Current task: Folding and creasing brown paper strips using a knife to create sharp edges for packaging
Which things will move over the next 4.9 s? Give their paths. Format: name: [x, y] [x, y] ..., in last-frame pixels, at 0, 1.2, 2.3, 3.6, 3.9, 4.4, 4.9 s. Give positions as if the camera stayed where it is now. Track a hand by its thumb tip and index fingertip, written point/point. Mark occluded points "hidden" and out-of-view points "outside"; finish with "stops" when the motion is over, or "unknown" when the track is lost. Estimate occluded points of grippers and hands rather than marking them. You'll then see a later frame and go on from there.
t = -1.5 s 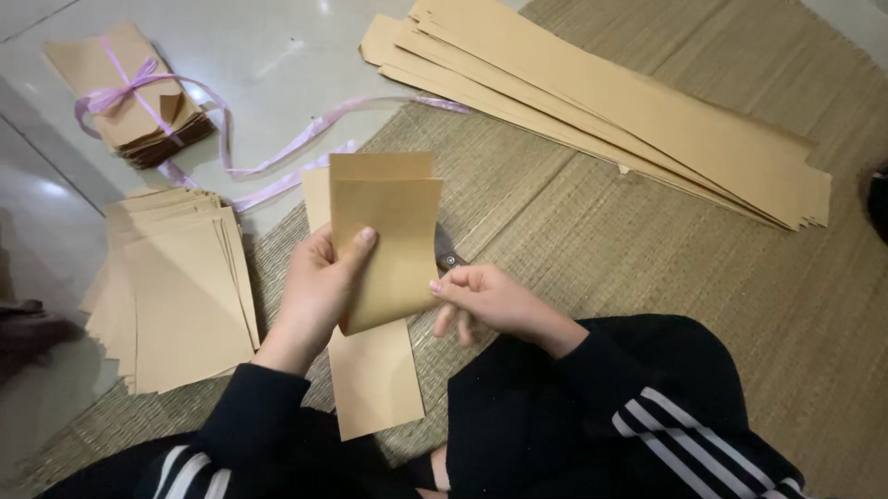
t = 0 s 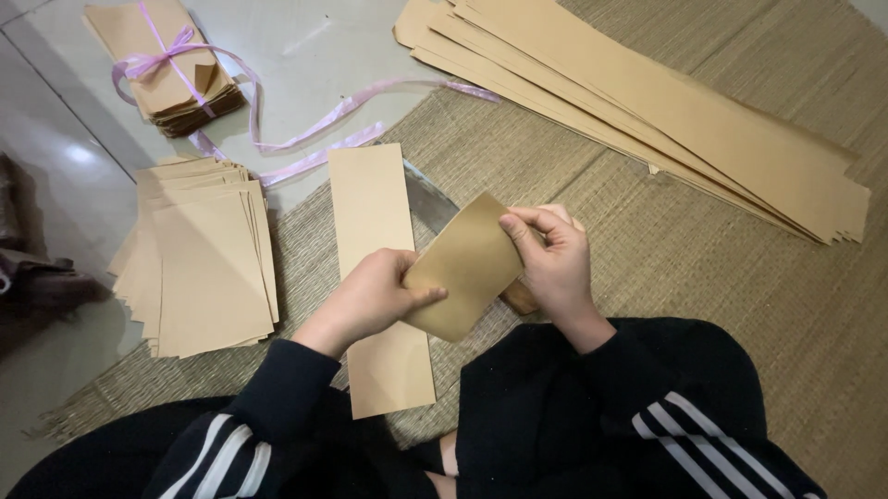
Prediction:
knife with wooden handle: [438, 211] [438, 211] [438, 211] [442, 147] [435, 154] [442, 203] [448, 203]
brown paper strip: [463, 266] [441, 226] [461, 335] [322, 182] [310, 176] [340, 192] [382, 213]
left hand: [445, 296]/[429, 294] [332, 188]/[340, 178] [449, 273]/[428, 277] [296, 162]/[308, 164] [279, 162]/[287, 167] [308, 164]/[319, 172] [353, 193]/[360, 211]
right hand: [503, 220]/[503, 213] [497, 219]/[491, 224] [468, 247]/[478, 253] [491, 226]/[505, 186] [487, 230]/[500, 190] [482, 250]/[481, 212] [484, 249]/[489, 209]

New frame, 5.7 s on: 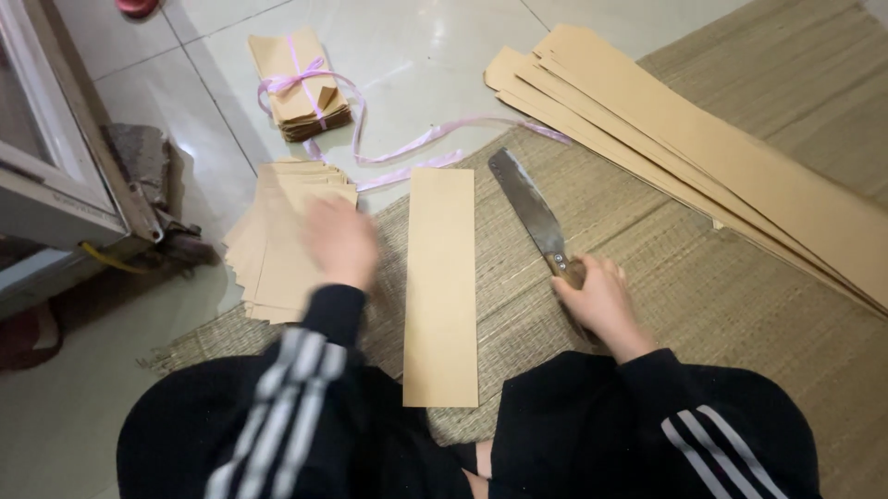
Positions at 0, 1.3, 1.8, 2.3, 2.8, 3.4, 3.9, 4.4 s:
brown paper strip: [441, 287] [582, 308] [544, 364] [556, 403] [552, 424] [542, 428] [539, 419] [561, 397]
left hand: [364, 217]/[336, 206] [478, 295]/[458, 266] [490, 298]/[478, 278] [527, 346]/[513, 330] [525, 346]/[494, 358] [519, 340]/[494, 349] [513, 329]/[509, 327] [514, 357]/[502, 343]
right hand: [554, 281]/[575, 257] [556, 274]/[531, 274] [534, 348]/[520, 327] [605, 296]/[640, 282] [582, 300]/[593, 287] [597, 301]/[597, 286] [607, 300]/[607, 288] [645, 292]/[643, 282]

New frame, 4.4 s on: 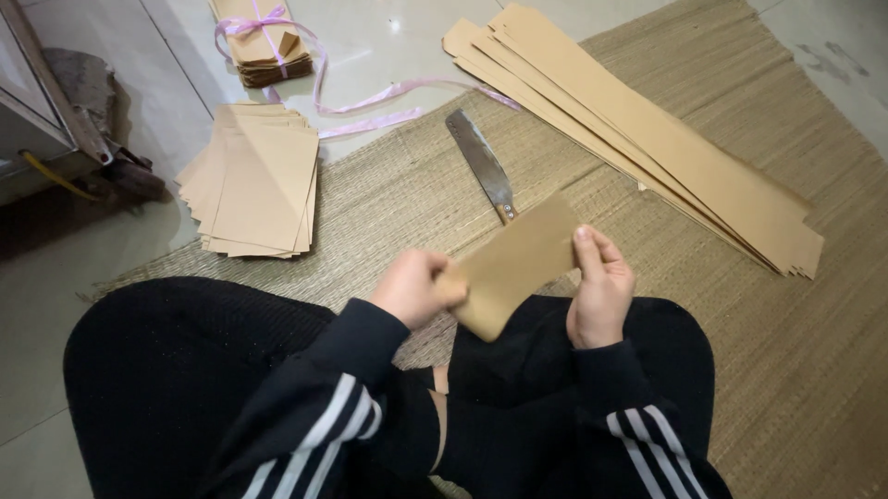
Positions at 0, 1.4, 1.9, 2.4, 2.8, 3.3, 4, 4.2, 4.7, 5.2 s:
knife with wooden handle: [494, 183] [494, 183] [494, 183] [489, 165] [522, 161] [563, 220] [573, 224] [565, 230] [549, 265] [541, 252]
brown paper strip: [513, 266] [460, 317] [484, 305] [462, 260] [441, 231] [432, 222] [435, 225] [436, 225] [463, 251] [475, 247]
left hand: [470, 293]/[459, 283] [470, 252]/[447, 247] [477, 258]/[449, 255] [431, 211]/[437, 210] [396, 195]/[406, 196] [386, 193]/[399, 189] [390, 191]/[403, 186] [389, 191]/[403, 187] [436, 208]/[444, 206] [442, 223]/[445, 229]
right hand: [583, 234]/[582, 227] [524, 252]/[529, 231] [540, 245]/[537, 254] [504, 240]/[526, 223] [551, 232]/[565, 215] [622, 288]/[635, 249] [630, 298]/[645, 263] [625, 300]/[638, 266] [596, 313]/[603, 279] [580, 305]/[593, 270]

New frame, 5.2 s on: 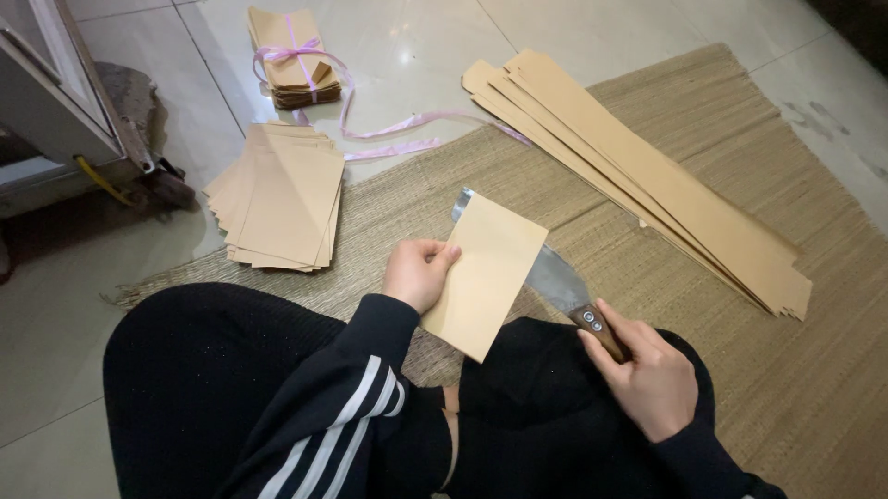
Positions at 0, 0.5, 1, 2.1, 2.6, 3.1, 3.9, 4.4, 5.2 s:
knife with wooden handle: [558, 283] [579, 198] [564, 201] stops
brown paper strip: [484, 274] [419, 227] [295, 200] [305, 190] stops
long brown paper strip: [652, 175] [652, 175] [652, 175] [621, 166] [472, 207] [489, 280] [506, 264] [500, 270] [493, 272]
left hand: [456, 251]/[458, 256] [388, 210]/[380, 215] [280, 182]/[246, 178] [390, 213]/[391, 200] [457, 187]/[467, 208] [452, 293]/[459, 263] [492, 261]/[489, 254] stops
right hand: [586, 336]/[600, 303] [594, 256]/[609, 242] [564, 246]/[564, 256] [650, 189]/[652, 191] [494, 270]/[505, 281] [556, 234]/[540, 235] [571, 232]/[566, 228] [578, 229]/[570, 225] [570, 233]/[567, 231]

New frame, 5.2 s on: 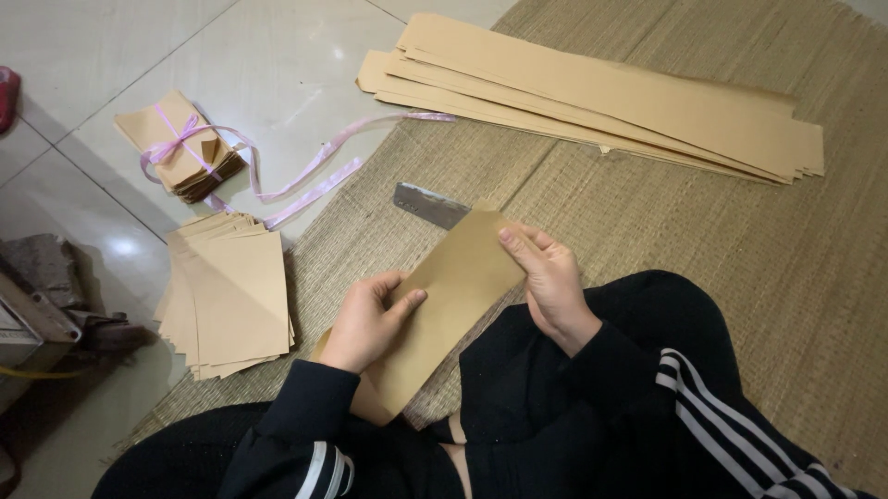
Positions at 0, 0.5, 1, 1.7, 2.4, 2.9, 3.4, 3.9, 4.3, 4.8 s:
knife with wooden handle: [436, 208] [436, 208] [436, 208] [436, 208] [436, 208] [457, 229] [352, 239] [311, 285] [294, 301] [293, 349]
long brown paper strip: [437, 308] [501, 260] [474, 224] [469, 214] [449, 204] [348, 240] [346, 250] [341, 254] [341, 255] [376, 268]
left hand: [428, 293]/[430, 286] [401, 320]/[389, 320] [295, 230]/[308, 250] [284, 225]/[298, 229] [310, 229]/[309, 210] [282, 214]/[302, 208] [270, 216]/[285, 208] [261, 220]/[274, 211] [261, 219]/[274, 209] [334, 226]/[348, 223]
right hand: [502, 231]/[501, 227] [623, 170]/[623, 167] [619, 172]/[619, 174] [602, 172]/[610, 163] [565, 191]/[569, 183] [524, 259]/[536, 247] [504, 235]/[508, 208] [496, 245]/[501, 216] [495, 248]/[500, 216] [487, 261]/[485, 233]

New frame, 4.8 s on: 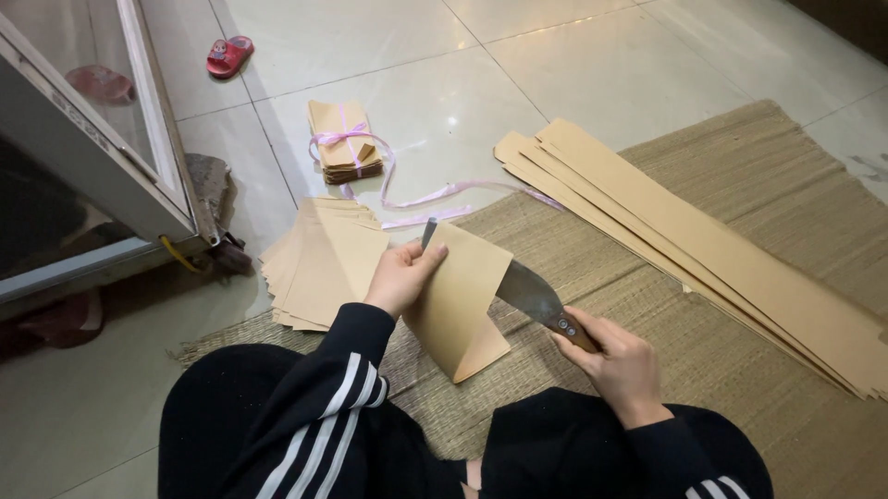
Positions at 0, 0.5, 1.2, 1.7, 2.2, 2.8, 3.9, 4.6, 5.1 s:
knife with wooden handle: [530, 295] [597, 247] [565, 296] stops
long brown paper strip: [458, 298] [489, 306] [482, 306] [534, 295] [533, 295] [501, 348] [511, 332] [529, 321] [510, 285]
brown paper strip: hidden hidden hidden [481, 251] [518, 269] stops
left hand: [443, 248]/[451, 252] [471, 283]/[472, 297] [481, 270]/[478, 270] [451, 269]/[444, 266] [468, 246]/[470, 261] [470, 312]/[460, 305] [508, 314]/[508, 319] [491, 333]/[485, 330] [438, 243]/[444, 255]
right hand: [558, 336]/[566, 311] [589, 311]/[600, 307] [521, 320]/[521, 321] [571, 298]/[564, 312] [530, 339]/[521, 341] [508, 374]/[503, 368] [551, 311]/[562, 286] [588, 295]/[588, 291] [571, 301]/[568, 296]

